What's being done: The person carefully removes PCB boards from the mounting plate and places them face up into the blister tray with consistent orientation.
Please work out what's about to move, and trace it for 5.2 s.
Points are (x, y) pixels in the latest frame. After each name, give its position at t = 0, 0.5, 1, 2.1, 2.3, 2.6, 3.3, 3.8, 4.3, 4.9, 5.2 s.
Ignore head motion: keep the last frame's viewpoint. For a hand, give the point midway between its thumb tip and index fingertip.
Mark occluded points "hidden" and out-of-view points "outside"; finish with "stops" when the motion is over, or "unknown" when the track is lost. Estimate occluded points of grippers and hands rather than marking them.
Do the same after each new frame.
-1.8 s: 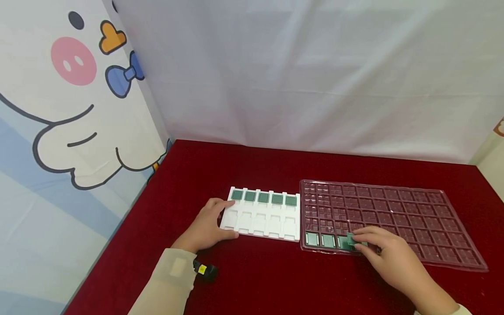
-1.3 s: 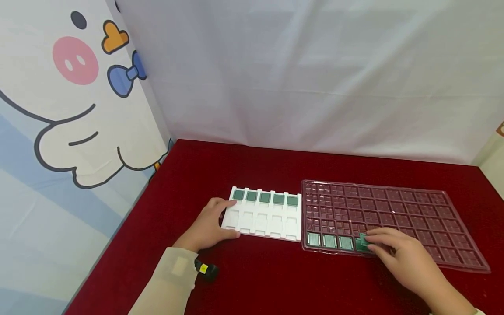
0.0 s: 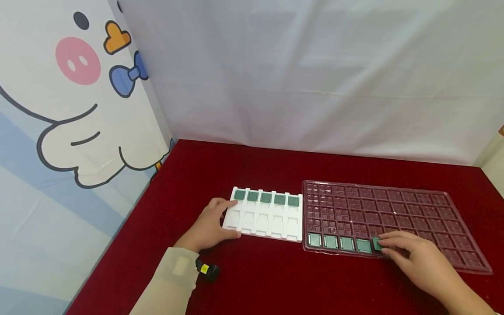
right hand: (369, 242) (368, 243) (368, 244) (340, 223) (332, 218) (318, 211) (297, 200) (289, 198) stops

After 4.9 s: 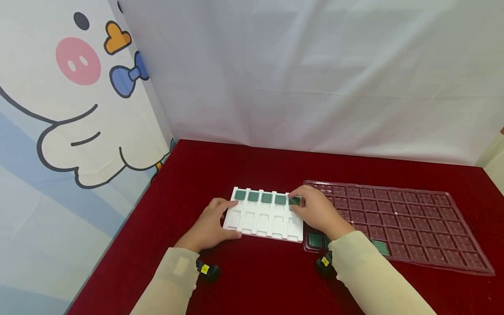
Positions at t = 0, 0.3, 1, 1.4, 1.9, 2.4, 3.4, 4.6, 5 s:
small green square circuit board: (295, 201) (295, 201) (297, 202) (298, 204) (302, 207) (306, 211) (311, 215) (315, 222) (315, 223)
right hand: (284, 200) (286, 200) (287, 200) (290, 202) (294, 205) (296, 209) (301, 214) (306, 220) (305, 221)

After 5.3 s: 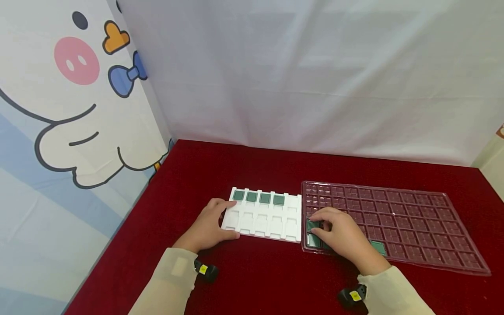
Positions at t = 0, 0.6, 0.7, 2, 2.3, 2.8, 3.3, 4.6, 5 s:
right hand: (304, 221) (302, 219) (302, 219) (287, 211) (281, 208) (275, 203) (273, 200) stops

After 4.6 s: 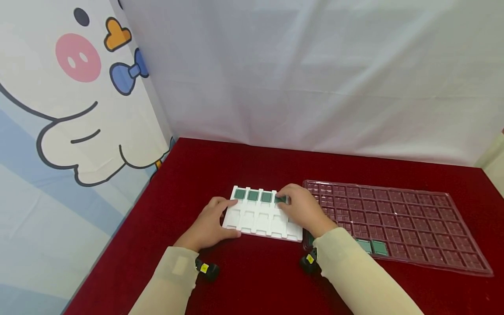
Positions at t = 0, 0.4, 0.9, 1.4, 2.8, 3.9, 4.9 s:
small green square circuit board: (280, 199) (281, 200) (284, 203) (288, 206) (305, 215) (329, 218) (330, 223)
right hand: (272, 197) (273, 198) (276, 201) (280, 205) (296, 214) (318, 217) (319, 220)

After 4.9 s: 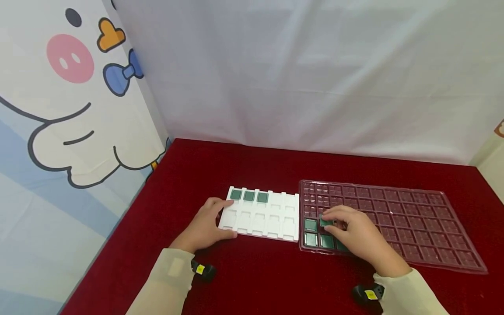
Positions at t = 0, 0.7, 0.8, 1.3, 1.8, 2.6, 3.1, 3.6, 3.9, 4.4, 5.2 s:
right hand: (315, 219) (316, 222) (316, 222) (315, 223) (315, 223) (305, 210) (293, 206) (279, 200) (270, 199) (260, 197) (256, 196)

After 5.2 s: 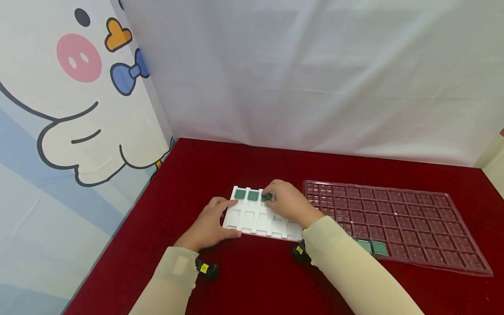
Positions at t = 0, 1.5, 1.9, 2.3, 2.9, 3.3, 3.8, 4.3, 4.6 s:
small green square circuit board: (267, 197) (267, 196) (269, 198) (270, 200) (274, 204) (276, 208) (280, 211) (286, 214) (291, 215)
right hand: (260, 196) (260, 195) (262, 196) (264, 199) (267, 203) (270, 207) (272, 210) (279, 213) (283, 214)

